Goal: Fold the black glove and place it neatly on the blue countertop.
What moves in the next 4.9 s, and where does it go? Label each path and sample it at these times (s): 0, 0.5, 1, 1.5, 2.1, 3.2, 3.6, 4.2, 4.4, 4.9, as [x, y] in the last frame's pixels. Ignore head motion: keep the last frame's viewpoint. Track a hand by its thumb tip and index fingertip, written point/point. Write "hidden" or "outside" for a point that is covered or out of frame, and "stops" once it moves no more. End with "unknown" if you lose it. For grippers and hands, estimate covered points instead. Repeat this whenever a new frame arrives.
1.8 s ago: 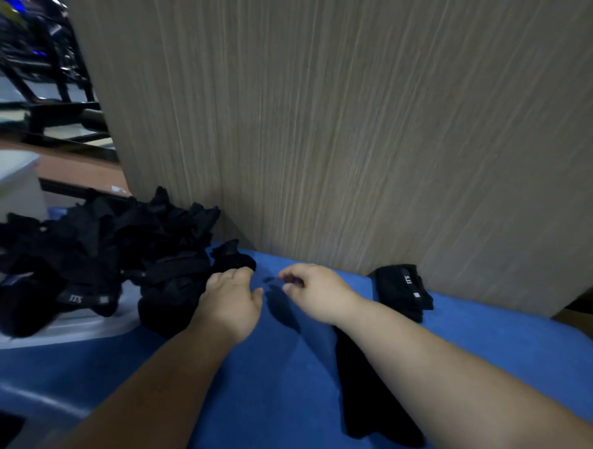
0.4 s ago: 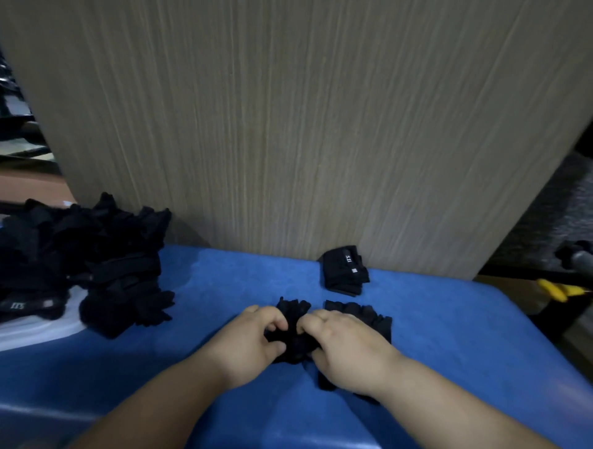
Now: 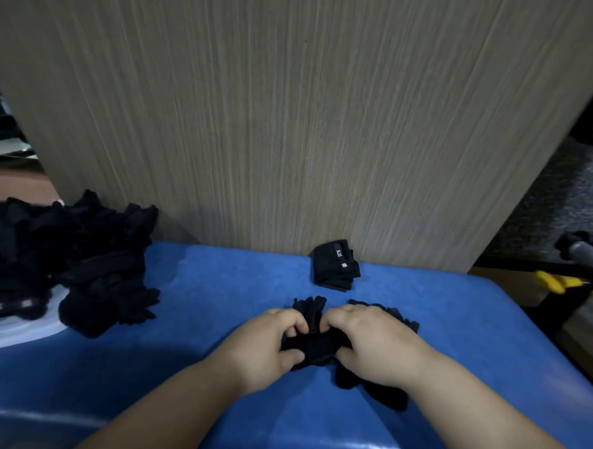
black fingerless glove: [313, 338] [288, 318] [295, 308] [289, 312] [294, 302] [289, 325] [296, 325] [293, 330] [297, 330] [307, 333]
black fingerless glove with 5.11 logo: [382, 370] [382, 370] [382, 370] [382, 370] [382, 370] [382, 370] [382, 370] [382, 370] [382, 370] [372, 345]
left hand: [304, 348]/[310, 333] [279, 299]/[268, 303] [287, 329]/[293, 307] [278, 307]/[270, 304] [281, 317]/[268, 313] [300, 337]/[301, 307] [305, 351]/[308, 302] [309, 348]/[306, 295] [306, 342]/[311, 307] [313, 328]/[318, 313]
right hand: [334, 342]/[313, 321] [289, 324]/[301, 316] [301, 315]/[323, 317] [298, 339]/[307, 315] [310, 315]/[316, 309] [308, 300]/[329, 298] [309, 314]/[330, 306] [302, 335]/[312, 317] [313, 329]/[315, 315] [395, 334]/[424, 339]

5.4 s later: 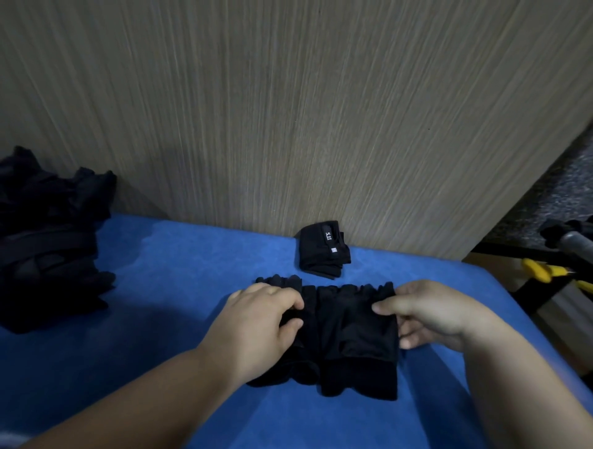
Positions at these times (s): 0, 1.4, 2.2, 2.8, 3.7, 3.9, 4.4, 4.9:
black fingerless glove: [293, 338] [255, 364] [266, 366] [267, 367] [282, 289] hidden hidden hidden
black fingerless glove with 5.11 logo: [358, 338] [284, 324] [275, 315] [273, 315] [285, 307] [281, 301] [278, 312] [283, 318]
left hand: [306, 311]/[308, 297] [270, 300]/[236, 315] [262, 299]/[245, 279] [237, 321]/[264, 317] [254, 296]/[254, 303] [258, 292]/[262, 296] [268, 294]/[254, 283] [273, 309]/[286, 262]
right hand: [372, 313]/[382, 319] [312, 308]/[328, 298] [298, 304]/[309, 294] [326, 331]/[303, 325] [294, 348]/[287, 290] [291, 304]/[299, 295] [299, 289]/[298, 265] [296, 294]/[284, 272]

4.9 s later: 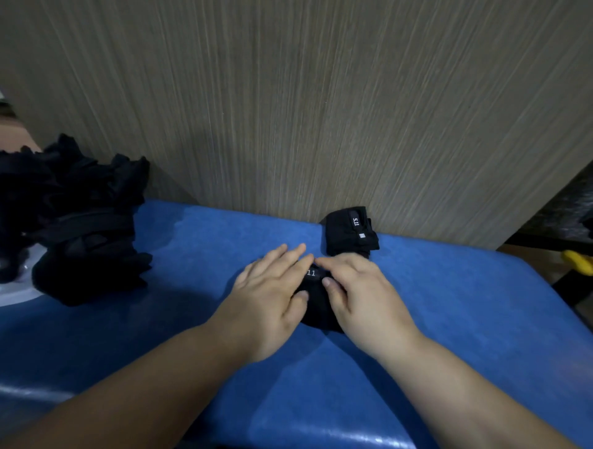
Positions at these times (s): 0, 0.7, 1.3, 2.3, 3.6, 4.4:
black fingerless glove with 5.11 logo: [318, 298] [312, 305] [335, 297] [410, 247] [391, 235] [398, 240]
left hand: [305, 290]/[315, 246] [298, 295]/[280, 251] [332, 273]/[317, 268] [383, 236]/[367, 210] [383, 253]/[381, 226] [258, 255]/[249, 244]
right hand: [325, 277]/[313, 256] [324, 291]/[336, 299] [343, 299]/[358, 281] [424, 235]/[437, 235] [397, 243]/[401, 218] [321, 276]/[312, 280]

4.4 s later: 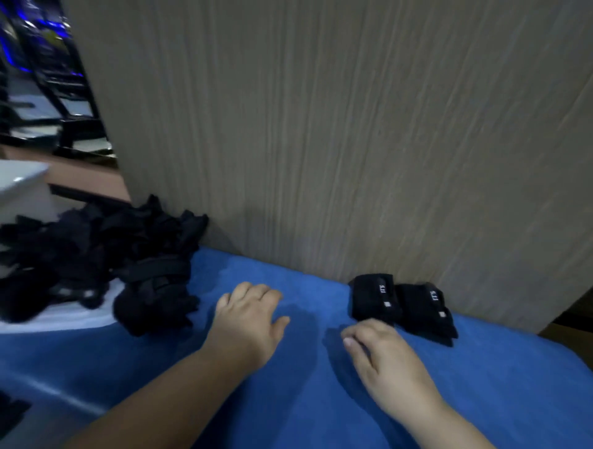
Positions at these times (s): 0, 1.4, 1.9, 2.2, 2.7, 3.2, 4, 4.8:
black fingerless glove: [154, 309] [298, 361] [332, 361] [346, 351] [328, 348] [327, 354] [335, 360] [332, 356]
left hand: [291, 311]/[283, 300] [264, 351]/[271, 322] [313, 348]/[308, 354] [327, 370]/[329, 341] [312, 353]/[318, 333] [302, 355]/[309, 332] [319, 354]/[301, 357] [317, 386]/[299, 374]
right hand: [346, 339]/[337, 341] [290, 365]/[284, 334] [333, 372]/[342, 325] [354, 346]/[362, 316] [350, 364]/[346, 350] [347, 391]/[340, 371] [354, 367]/[368, 370] [343, 389]/[369, 395]

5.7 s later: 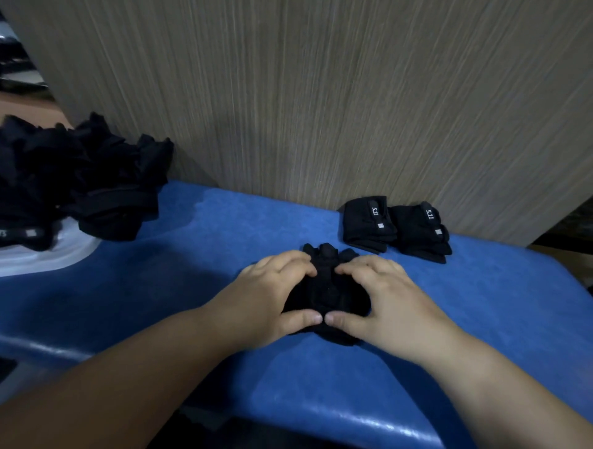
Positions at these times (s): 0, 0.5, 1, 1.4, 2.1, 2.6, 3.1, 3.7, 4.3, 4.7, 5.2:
black fingerless glove: [326, 293] [327, 300] [323, 304] [325, 304] [317, 301] [320, 300] [322, 300] [341, 305] [374, 309] [353, 303] [408, 304]
left hand: [322, 317]/[321, 269] [316, 324]/[334, 289] [317, 291]/[323, 262] [316, 297]/[321, 253] [297, 286]/[270, 279] [310, 295]/[293, 262] [305, 293]/[311, 281] [335, 308]/[344, 267] [381, 314]/[377, 278] [343, 285]/[359, 283] [411, 296]/[422, 283]
right hand: [322, 315]/[330, 263] [332, 291]/[332, 270] [332, 300]/[323, 253] [337, 304]/[334, 257] [321, 309]/[304, 282] [322, 312]/[307, 286] [326, 304]/[313, 284] [338, 301]/[338, 267] [402, 307]/[399, 276] [380, 292]/[394, 274] [430, 300]/[427, 277]

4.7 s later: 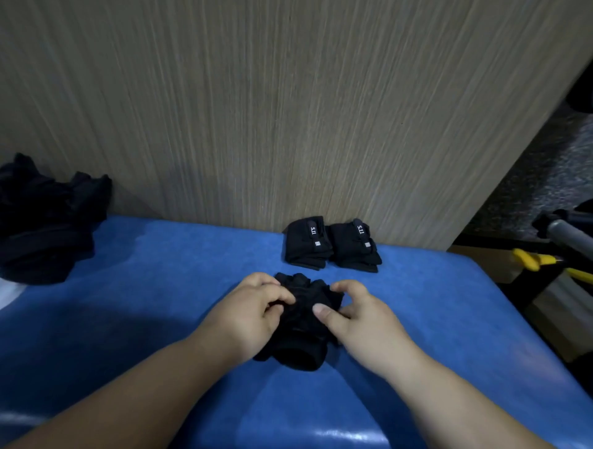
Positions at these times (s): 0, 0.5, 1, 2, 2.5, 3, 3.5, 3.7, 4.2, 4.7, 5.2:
black fingerless glove: [302, 319] [354, 313] [342, 313] [330, 303] stops
black fingerless glove: [44, 253] [44, 253] [44, 253] [44, 253] [57, 249] [83, 255] [118, 254] [140, 248] [224, 285] [250, 302] [261, 316]
left hand: [282, 303]/[297, 299] [341, 306]/[352, 292] [339, 320]/[342, 288] [220, 284]/[217, 271] [19, 256]/[2, 253] [27, 252]/outside [64, 244]/[45, 242] [76, 245]/[62, 233] [182, 273]/[179, 283] [219, 281]/[212, 271] [244, 303]/[235, 271]
right hand: [313, 305]/[327, 287] [361, 308]/[357, 286] [345, 321]/[345, 287] [240, 292]/[227, 286] [92, 248]/[95, 243] [72, 238]/[90, 237] [122, 241]/[119, 234] [152, 244]/[139, 225] [239, 295]/[211, 255] [251, 321]/[248, 281] [282, 300]/[288, 274]

